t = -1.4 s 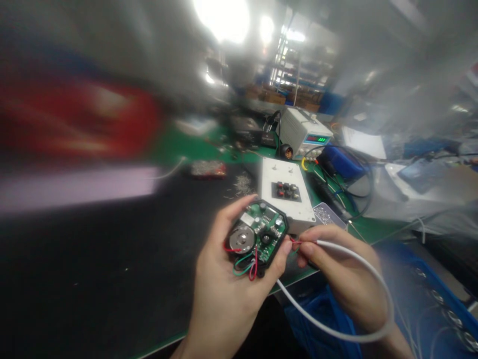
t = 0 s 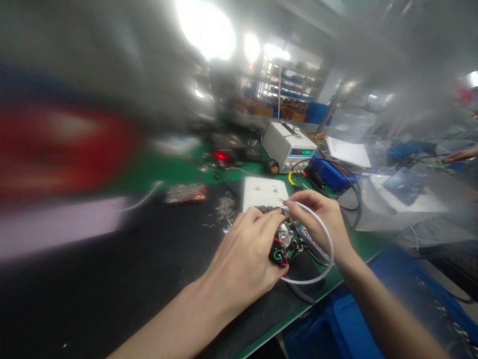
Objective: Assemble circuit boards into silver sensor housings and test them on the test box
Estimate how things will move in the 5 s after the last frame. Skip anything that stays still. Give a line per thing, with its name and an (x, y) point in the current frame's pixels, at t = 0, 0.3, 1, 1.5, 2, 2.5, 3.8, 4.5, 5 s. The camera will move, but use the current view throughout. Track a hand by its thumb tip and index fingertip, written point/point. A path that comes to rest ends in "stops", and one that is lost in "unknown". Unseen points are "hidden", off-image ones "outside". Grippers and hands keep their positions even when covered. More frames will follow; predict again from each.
black housing with green circuit board and white cable: (286, 244) (283, 244) (280, 247) (277, 247) (277, 248) (278, 250) (269, 248) (200, 287) outside
left hand: (285, 253)/(288, 219) (280, 254)/(289, 221) (276, 257)/(282, 221) (275, 258)/(280, 221) (276, 259)/(281, 223) (276, 262)/(281, 224) (272, 258)/(273, 222) (231, 292)/(204, 248) outside/(129, 323)
right hand: (287, 204)/(289, 204) (284, 205)/(285, 205) (279, 203)/(282, 204) (274, 203)/(285, 193) (277, 209)/(281, 197) (276, 209)/(281, 197) (269, 207)/(270, 206) unknown

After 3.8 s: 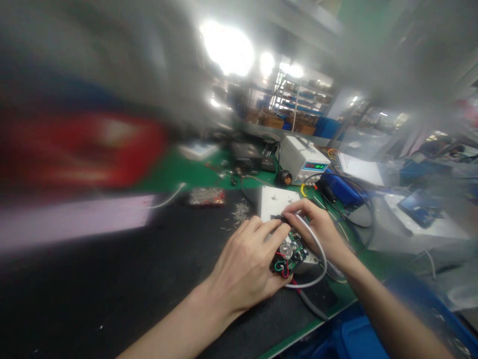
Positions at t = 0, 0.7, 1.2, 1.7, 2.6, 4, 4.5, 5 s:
black housing with green circuit board and white cable: (288, 255) (233, 283) (171, 356) (152, 358) outside hidden hidden outside
left hand: (290, 265)/(292, 230) (260, 290)/(238, 247) outside/(168, 308) outside/(151, 300) outside/(151, 330) unknown

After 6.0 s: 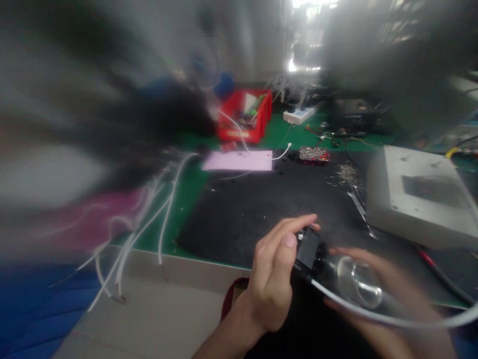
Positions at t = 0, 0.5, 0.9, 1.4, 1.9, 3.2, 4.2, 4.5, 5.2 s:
black housing with green circuit board and white cable: (307, 251) (313, 256) (313, 263) (305, 259) (306, 250) (319, 236) (311, 231) (309, 230) (313, 227)
silver threaded metal housing: (354, 281) (354, 279) (350, 282) (342, 280) (338, 271) (329, 216) (320, 206) (320, 206) (311, 200)
left hand: (290, 233)/(316, 220) (297, 247)/(320, 227) (297, 256)/(320, 234) (288, 240)/(314, 231) (293, 228)/(316, 223) (317, 224)/(318, 217) (313, 216)/(314, 214) (314, 217)/(313, 214) (319, 219)/(320, 216)
right hand: (328, 300)/(339, 254) (334, 294)/(339, 254) (335, 298)/(334, 256) (324, 302)/(328, 263) (321, 297)/(323, 257) (377, 256)/(358, 248) (333, 236)/(327, 230) (330, 235)/(322, 225) outside

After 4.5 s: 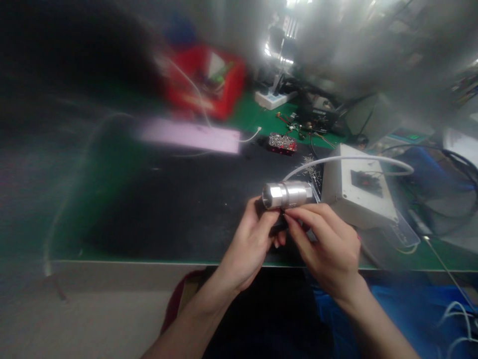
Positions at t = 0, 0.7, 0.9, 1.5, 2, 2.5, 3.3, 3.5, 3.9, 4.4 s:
black housing with green circuit board and white cable: (274, 218) (278, 216) (278, 214) (278, 216) (281, 216) (278, 219) (279, 222) (279, 223) (278, 224) (276, 254)
silver threaded metal housing: (287, 194) (278, 188) (277, 187) (278, 188) (281, 190) (284, 193) (293, 201) (294, 203) (291, 202) (306, 275)
pinch of small screws: hidden hidden hidden (402, 218) (316, 233) (312, 232) stops
left hand: (280, 206)/(279, 202) (285, 208)/(285, 204) (285, 208)/(285, 204) (287, 207)/(287, 205) (282, 206)/(285, 204) (280, 206)/(282, 203) (283, 213)/(282, 204) (283, 213)/(282, 206) (283, 216)/(282, 204) (309, 298)/(284, 232)
right hand: (293, 223)/(288, 214) (410, 215)/(401, 212) (392, 221)/(384, 212) (406, 221)/(399, 221) (316, 237)/(310, 235) (334, 234)/(327, 231) (304, 232)/(295, 225) (305, 233)/(295, 225) (322, 235)/(312, 228) (319, 243)/(314, 241)

